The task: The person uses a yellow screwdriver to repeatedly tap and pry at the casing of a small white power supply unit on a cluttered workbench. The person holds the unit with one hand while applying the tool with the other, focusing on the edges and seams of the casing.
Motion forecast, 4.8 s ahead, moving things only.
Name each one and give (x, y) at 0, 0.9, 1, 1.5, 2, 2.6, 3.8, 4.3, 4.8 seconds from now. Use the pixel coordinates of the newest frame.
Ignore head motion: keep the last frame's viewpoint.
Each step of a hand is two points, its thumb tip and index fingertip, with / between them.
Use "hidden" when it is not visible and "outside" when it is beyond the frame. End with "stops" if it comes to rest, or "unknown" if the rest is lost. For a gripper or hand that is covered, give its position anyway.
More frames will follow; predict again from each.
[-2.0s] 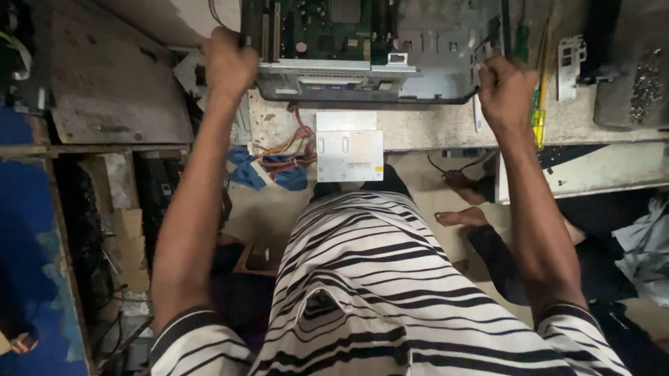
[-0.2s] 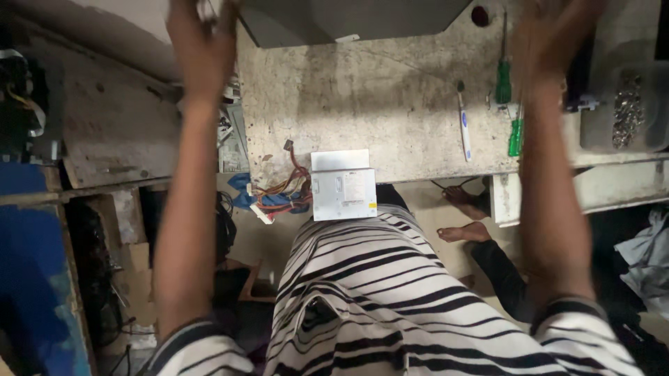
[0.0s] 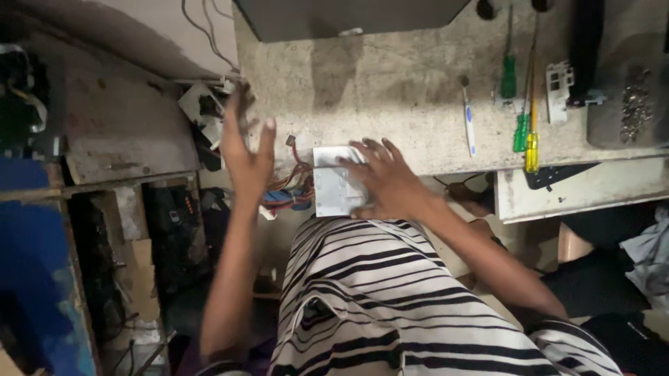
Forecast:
white power supply unit with cables: (343, 183) (356, 143) (356, 146) (362, 154) (370, 146) (370, 145) (341, 160) (338, 156) (347, 152)
long yellow screwdriver: (532, 120) (532, 120) (532, 120) (532, 120) (532, 120) (532, 120) (528, 115) (600, 111) (563, 99)
left hand: (265, 118)/(232, 85) (342, 191)/(301, 141) (346, 191)/(300, 137) (322, 155)/(329, 152) (353, 185)/(315, 129) (369, 178)/(329, 117) (331, 188)/(304, 143) (310, 172)/(318, 124) (320, 168)/(332, 118)
right hand: (359, 210)/(347, 157) (401, 159)/(374, 143) (399, 161)/(375, 144) (410, 159)/(386, 148) (390, 146)/(379, 105) (388, 139)/(383, 128) (519, 161)/(531, 155) (631, 146)/(641, 144) unknown

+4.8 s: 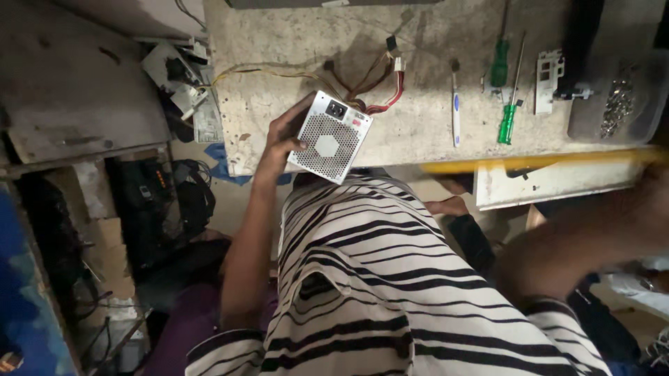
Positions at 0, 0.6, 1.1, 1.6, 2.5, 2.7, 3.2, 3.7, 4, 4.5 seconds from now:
long yellow screwdriver: (555, 98) (449, 79) (424, 82) hidden hidden hidden hidden hidden hidden hidden
left hand: (300, 152)/(314, 97) (308, 146)/(319, 94) stops

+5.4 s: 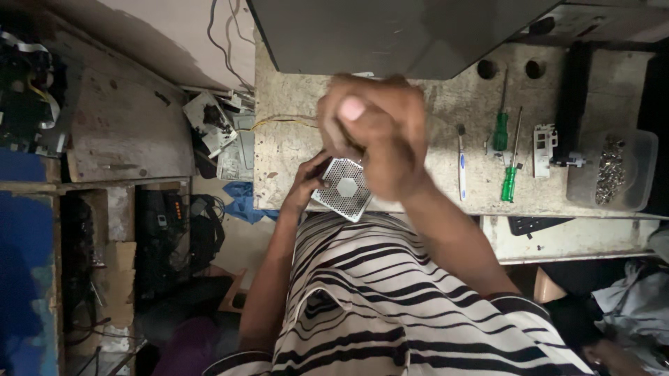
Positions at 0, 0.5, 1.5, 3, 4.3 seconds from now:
long yellow screwdriver: (349, 136) (349, 144) hidden (347, 132) (368, 119)
right hand: (358, 106)/(344, 140) (357, 117)/(335, 143) (347, 133)/(350, 162) (348, 94)/(334, 120) (385, 78)/(358, 97)

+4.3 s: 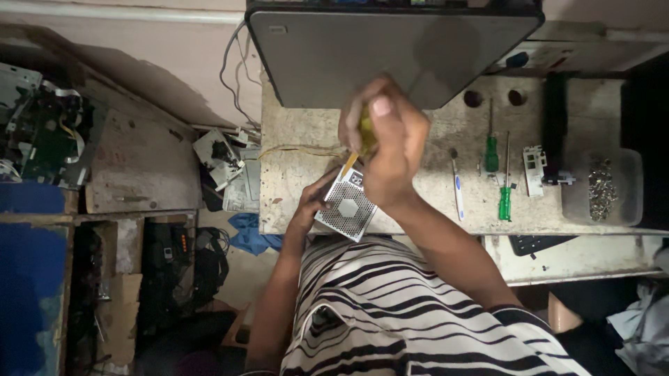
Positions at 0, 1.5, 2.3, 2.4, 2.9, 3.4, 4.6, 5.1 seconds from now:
long yellow screwdriver: (362, 139) hidden (340, 150) (345, 151) (348, 132) (352, 143) (344, 153) (341, 141)
right hand: (375, 102)/(353, 121) (340, 155)/(353, 177) (343, 116)/(328, 137) (348, 120)/(333, 144) (341, 136)/(332, 151) (352, 119)/(345, 140) (337, 126)/(327, 137) (338, 120)/(325, 125)

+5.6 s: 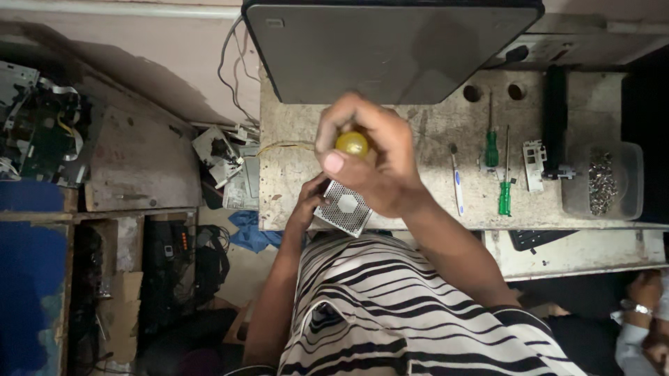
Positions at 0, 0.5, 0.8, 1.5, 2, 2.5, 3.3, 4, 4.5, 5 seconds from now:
long yellow screwdriver: (352, 146) (361, 145) (362, 139) (369, 135) (363, 138) (366, 134) (367, 140) (383, 134) (469, 111) (528, 104)
right hand: (326, 161)/(329, 155) (344, 152)/(365, 120) (381, 132)/(357, 114) (387, 139)/(375, 106) (374, 129)/(363, 104) (391, 132)/(369, 106) (367, 151)/(378, 116) (386, 140)/(402, 109) (549, 102)/(597, 55) (650, 106)/(644, 66)

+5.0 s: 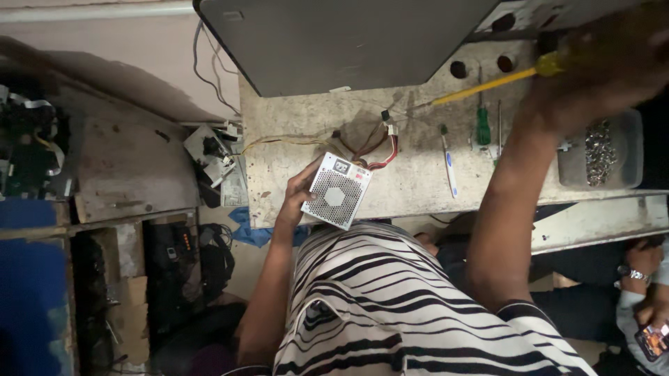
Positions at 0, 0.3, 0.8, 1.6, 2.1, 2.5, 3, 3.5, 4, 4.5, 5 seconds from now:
white power supply unit with cables: (337, 191) (336, 192) (336, 192) (343, 189) (344, 188) (345, 188) (345, 188) (345, 188) (342, 185) (337, 207) (346, 211)
long yellow screwdriver: (517, 76) (490, 81) (499, 84) (403, 170) (409, 177) (389, 187) (385, 194) (382, 197) (340, 213) (291, 177) (294, 196)
left hand: (311, 201)/(323, 158) (311, 201)/(323, 158) (311, 202)/(323, 158) (316, 195)/(326, 158) (318, 197)/(329, 158) (320, 196)/(329, 157) (320, 195)/(330, 156) (319, 194)/(330, 155) (319, 192)/(329, 155) (313, 183)/(323, 150) (304, 182)/(322, 149)
right hand: (646, 69)/(639, 26) (558, 50)/(567, 44) (582, 50)/(588, 38) (500, 123)/(477, 151) (511, 134)/(486, 160) (476, 151)/(460, 173) (466, 172)/(452, 195) (464, 172)/(453, 193) (395, 209)/(389, 222) (279, 194)/(286, 201) (293, 201)/(317, 215)

